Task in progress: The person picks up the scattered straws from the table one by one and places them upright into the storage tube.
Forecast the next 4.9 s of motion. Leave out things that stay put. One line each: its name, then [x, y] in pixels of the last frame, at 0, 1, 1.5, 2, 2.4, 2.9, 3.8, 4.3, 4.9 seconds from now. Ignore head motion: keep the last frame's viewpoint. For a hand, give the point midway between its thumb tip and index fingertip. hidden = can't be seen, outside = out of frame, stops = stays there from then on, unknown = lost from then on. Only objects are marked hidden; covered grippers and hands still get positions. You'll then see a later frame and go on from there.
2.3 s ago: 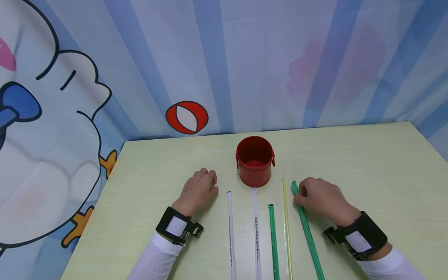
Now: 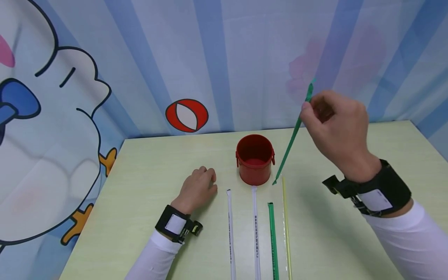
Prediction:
green wrapped straw: [293, 137] [281, 127] [273, 136] [272, 141] [274, 141] [255, 133] stops
left hand: [215, 181] [214, 180] [214, 180] [214, 180] [215, 180] [215, 180] [214, 181] [215, 181] [224, 186]
right hand: [302, 111] [290, 111] [277, 126] [274, 132] [276, 132] [279, 135] [292, 167] [292, 179] [292, 180]

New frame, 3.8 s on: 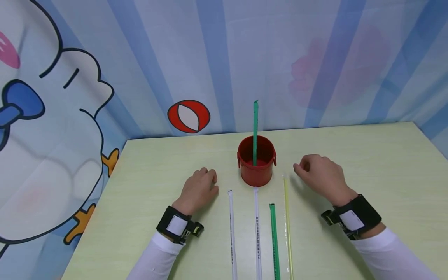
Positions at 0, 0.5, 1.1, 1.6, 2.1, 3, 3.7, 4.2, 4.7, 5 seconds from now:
white wrapped straw: [232, 236] [232, 236] [232, 236] [233, 236] [233, 236] [225, 232] [225, 216] [221, 193] [220, 171] [215, 162]
left hand: [216, 181] [216, 182] [225, 186] [231, 205] [230, 205] [223, 200] [219, 185] [215, 168] [209, 154] [205, 147]
right hand: [293, 168] [294, 181] stops

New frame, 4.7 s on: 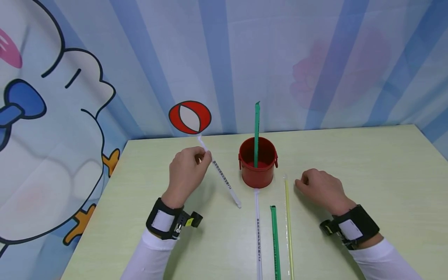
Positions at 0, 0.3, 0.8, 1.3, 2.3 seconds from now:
white wrapped straw: [221, 173] [216, 163] [207, 140] [206, 132] hidden
left hand: [210, 155] [206, 148] [196, 134] [193, 130] unknown

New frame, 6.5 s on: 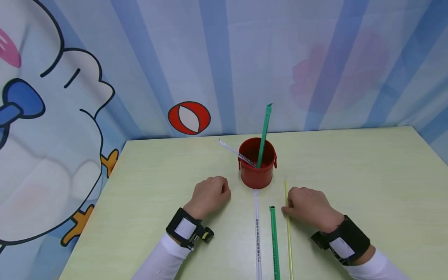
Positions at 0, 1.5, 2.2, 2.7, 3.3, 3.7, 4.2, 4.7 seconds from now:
yellow wrapped straw: [289, 231] [297, 213] [298, 183] [300, 163] [306, 134] [314, 112] [297, 121] [285, 132]
right hand: [283, 206] [296, 185] [294, 162] [300, 144] [309, 124] [319, 107] [298, 113] [285, 127]

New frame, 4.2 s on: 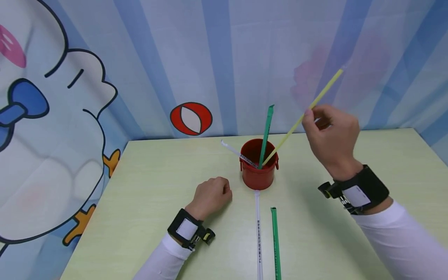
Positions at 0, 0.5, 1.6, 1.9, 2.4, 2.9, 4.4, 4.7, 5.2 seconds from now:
yellow wrapped straw: [299, 122] [286, 133] [281, 137] [268, 131] stops
left hand: [228, 190] [227, 190] [226, 191] [226, 190] [226, 190] [226, 190] [251, 206] [253, 209] [249, 208]
right hand: [301, 115] [286, 128] [280, 135] [279, 136] [283, 158] [291, 180] [293, 186] stops

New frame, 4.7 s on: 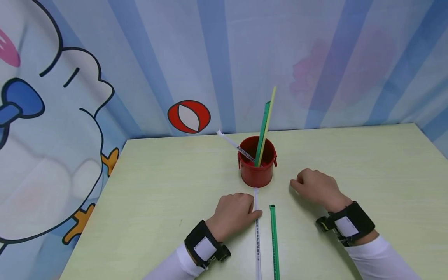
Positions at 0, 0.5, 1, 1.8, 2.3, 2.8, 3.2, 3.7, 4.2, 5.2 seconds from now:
white wrapped straw: [258, 237] [253, 238] [241, 236] [227, 220] [227, 209] [220, 180] [217, 164] [215, 147] [208, 132] [226, 144]
left hand: [252, 207] [248, 206] [241, 204] [225, 189] [223, 177] [211, 155] [205, 144] [201, 134] [198, 127] [214, 137]

